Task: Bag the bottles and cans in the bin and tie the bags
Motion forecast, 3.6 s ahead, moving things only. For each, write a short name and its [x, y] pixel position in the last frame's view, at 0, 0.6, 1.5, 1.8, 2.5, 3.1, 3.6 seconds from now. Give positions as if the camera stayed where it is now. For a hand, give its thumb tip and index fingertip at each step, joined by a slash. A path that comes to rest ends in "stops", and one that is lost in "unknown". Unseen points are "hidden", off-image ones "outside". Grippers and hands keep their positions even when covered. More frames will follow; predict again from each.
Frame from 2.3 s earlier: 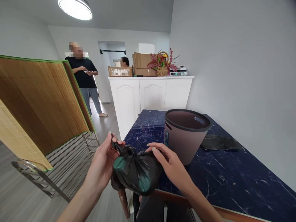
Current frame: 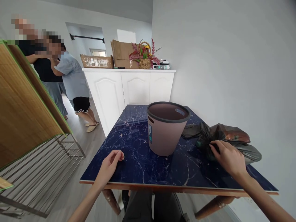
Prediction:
empty black plastic bag: [191, 131] [191, 131] [191, 131] [190, 131] [189, 152] [174, 162] [144, 161]
left hand: [123, 152]/[123, 157] [125, 152]/[124, 157] [124, 152]/[124, 157] [123, 152]/[124, 156] [124, 153]/[125, 157] [142, 160]/[143, 153] [121, 152]/[118, 162]
right hand: [211, 145]/[211, 144] [191, 162]/[186, 153] [179, 138]/[183, 135] [179, 141]/[180, 136] [180, 179]/[176, 164] [190, 161]/[177, 154] [173, 148]/[165, 142]

